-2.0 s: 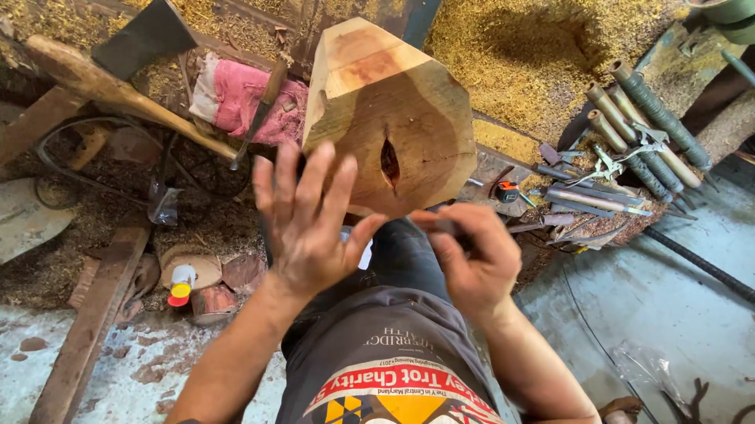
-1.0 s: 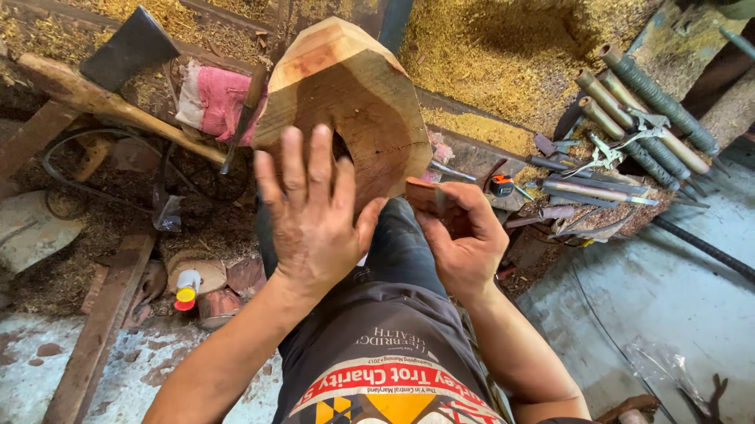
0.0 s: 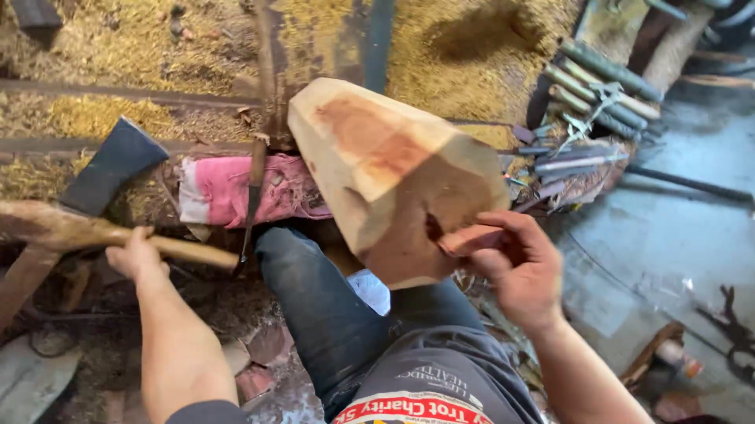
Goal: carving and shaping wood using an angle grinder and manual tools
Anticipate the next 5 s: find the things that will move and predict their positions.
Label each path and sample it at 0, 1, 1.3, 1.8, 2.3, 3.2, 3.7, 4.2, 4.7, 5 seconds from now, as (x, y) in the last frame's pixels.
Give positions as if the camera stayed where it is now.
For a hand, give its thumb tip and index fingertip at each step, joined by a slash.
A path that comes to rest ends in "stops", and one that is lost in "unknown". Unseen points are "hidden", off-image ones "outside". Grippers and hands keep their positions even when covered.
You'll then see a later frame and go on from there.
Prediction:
axe with wooden head and handle: (80, 231) outside outside outside outside outside outside outside (536, 379) outside
small reddish wooden wedge: (468, 241) (501, 212) (498, 208) (501, 207) (501, 225) (515, 236) (504, 225) (512, 236) (528, 242) (556, 269)
left hand: (145, 228)/(117, 236) outside outside outside outside outside outside/(604, 418) outside (539, 411)/(518, 397) outside/(544, 419)
right hand: (484, 241)/(484, 219) (499, 233)/(511, 189) (508, 220)/(513, 178) (517, 195)/(506, 180) (494, 239)/(509, 213) (513, 265)/(525, 239) (502, 246)/(512, 239) (499, 246)/(511, 238) (508, 254)/(522, 252) (544, 284)/(554, 276)

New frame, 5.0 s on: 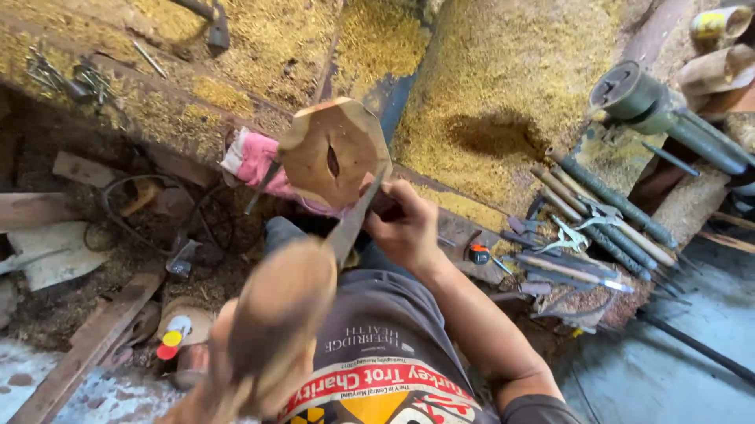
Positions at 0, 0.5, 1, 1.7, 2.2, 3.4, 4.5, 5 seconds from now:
axe with wooden head and handle: (285, 304) (320, 252) (334, 235) (229, 219) (313, 259) (324, 235) (327, 243) (324, 247)
small reddish wooden wedge: (373, 188) (384, 199) (389, 195) (380, 182) (373, 180) (376, 181) (376, 180) (368, 181)
left hand: (294, 287)/(312, 259) (341, 283)/(335, 252) (320, 266)/(338, 239) (272, 268)/(277, 244) (316, 298)/(315, 261) (321, 278)/(316, 228) (325, 284)/(325, 243) (323, 289)/(324, 239)
right hand: (362, 195)/(372, 195) (365, 203)/(385, 201) (365, 202)/(379, 198) (378, 199)/(393, 178) (370, 188)/(386, 185) (359, 189)/(375, 184) (365, 182)/(387, 187) (360, 195)/(381, 192)

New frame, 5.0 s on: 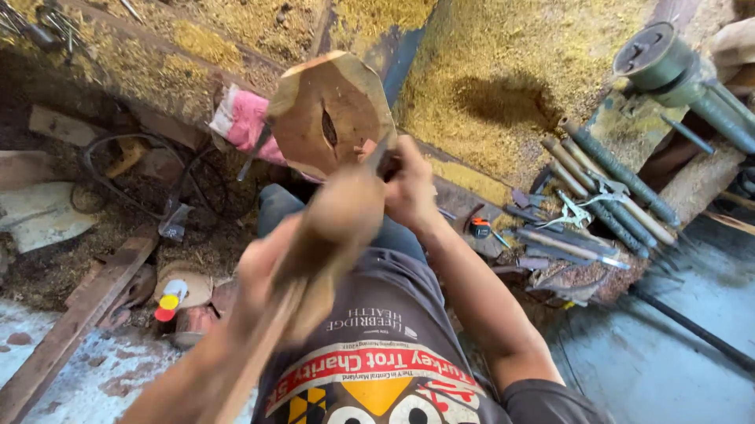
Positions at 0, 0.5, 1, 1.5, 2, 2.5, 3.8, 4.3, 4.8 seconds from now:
axe with wooden head and handle: (326, 236) (346, 191) (313, 174) (188, 214) (227, 210) (305, 200) (294, 180) (320, 214) (328, 203)
small reddish wooden wedge: (373, 153) (398, 140) (390, 163) (380, 159) (387, 140) (396, 148) (384, 145) (390, 152) (387, 157)
left hand: (325, 283)/(326, 226) (338, 256)/(336, 220) (327, 247)/(324, 215) (261, 267)/(261, 253) (270, 266)/(264, 251) (319, 266)/(307, 203) (319, 244)/(316, 219) (327, 273)/(322, 229) (333, 273)/(326, 235)
right hand: (364, 169)/(386, 166) (371, 157)/(386, 156) (376, 173)/(393, 159) (376, 179)/(395, 161) (379, 150)/(388, 139) (399, 150)/(406, 160) (386, 153)/(394, 170) (387, 155)/(391, 172) (393, 157)/(392, 168)

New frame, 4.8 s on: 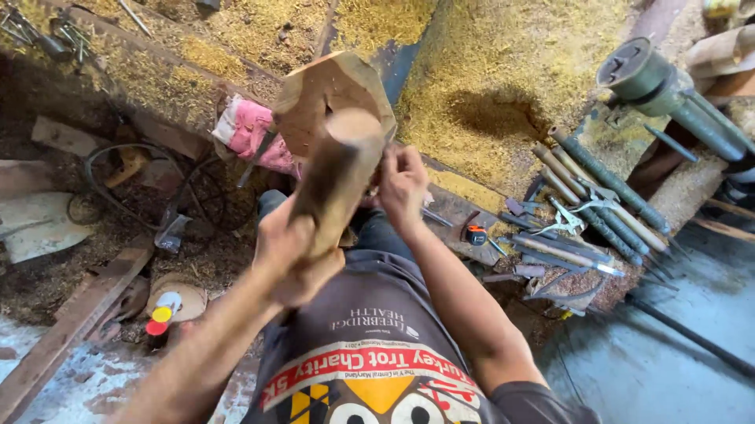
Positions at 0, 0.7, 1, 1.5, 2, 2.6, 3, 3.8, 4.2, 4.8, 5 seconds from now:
axe with wooden head and handle: (334, 186) (324, 211) (277, 277) (268, 251) (217, 147) (295, 176) (311, 216) (319, 181) (328, 176) (323, 174) (326, 193)
small reddish wooden wedge: (387, 155) (387, 152) (403, 156) (397, 158) (380, 152) (379, 146) (395, 151) (386, 157) stops
left hand: (338, 255)/(332, 216) (338, 255)/(332, 211) (310, 232)/(307, 210) (339, 238)/(336, 209) (254, 191)/(266, 174) (321, 248)/(317, 232) (323, 266)/(318, 214) (295, 248)/(311, 230) (336, 243)/(335, 230) (336, 236)/(332, 226) (340, 238)/(337, 201)

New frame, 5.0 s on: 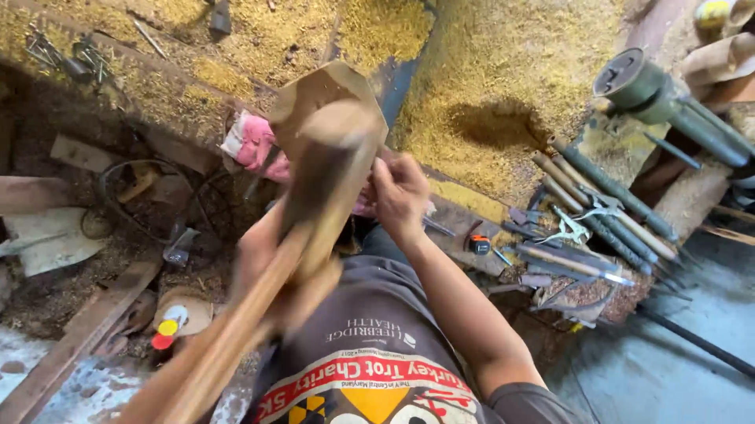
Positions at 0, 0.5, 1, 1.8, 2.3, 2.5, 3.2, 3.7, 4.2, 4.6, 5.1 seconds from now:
axe with wooden head and handle: (327, 188) (257, 151) (67, 135) (162, 129) (173, 131) (183, 113) stops
small reddish wooden wedge: (385, 158) (402, 188) (391, 186) (340, 141) (341, 127) (345, 128) (340, 118) (336, 111) (340, 109) (340, 109) (347, 113)
left hand: (340, 233)/(337, 197) (291, 201)/(293, 187) (70, 147)/(100, 157) (174, 138)/(180, 142) (192, 141)/(192, 154) (191, 123)/(170, 113) (323, 105)/(332, 86) (345, 119)/(328, 108) (318, 118)/(310, 101) (290, 107)/(277, 98) (289, 116)/(276, 106)
right hand: (382, 164)/(385, 178) (423, 187)/(419, 187) (396, 187)/(396, 174) (339, 153)/(354, 137) (339, 148)/(355, 121) (334, 154)/(367, 128) (353, 177)/(365, 168) (400, 148)/(410, 132) (407, 151)/(410, 138) (363, 137)/(384, 107) (350, 133)/(364, 136)

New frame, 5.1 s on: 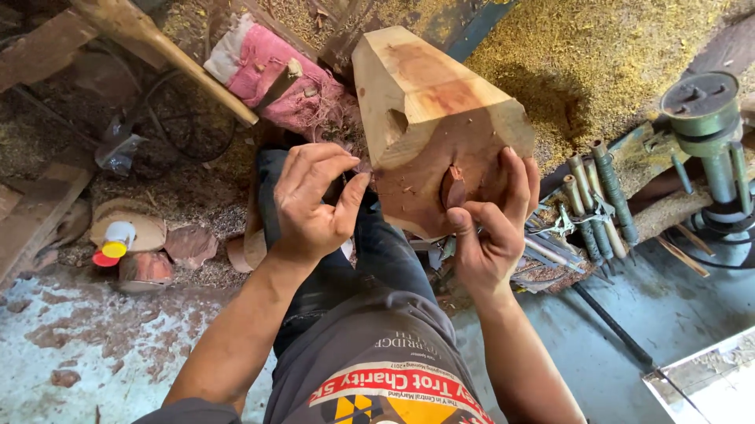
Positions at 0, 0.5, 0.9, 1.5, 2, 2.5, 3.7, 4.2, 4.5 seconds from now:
axe with wooden head and handle: (127, 21) (127, 21) (127, 21) (127, 21) (127, 21) (127, 21) (82, 13) outside (336, 245)
small reddish wooden wedge: (453, 188) (422, 275) (440, 310) (481, 311) (475, 332) (466, 325) (496, 233) (491, 225) (493, 211)
left hand: (365, 171)/(352, 158) (401, 193)/(393, 171) (433, 302)/(429, 257) (444, 308)/(453, 289) (434, 333)/(449, 292) (439, 310)/(461, 290) (140, 32)/(132, 37) (104, 362)/(109, 319) (389, 370)/(403, 333)
right hand: (444, 209)/(458, 211) (417, 269)/(437, 275) (438, 301)/(456, 310) (442, 333)/(534, 312) (467, 331)/(486, 328) (488, 329)/(475, 282) (497, 249)/(499, 251) (493, 220)/(485, 228) (502, 204)/(494, 205)

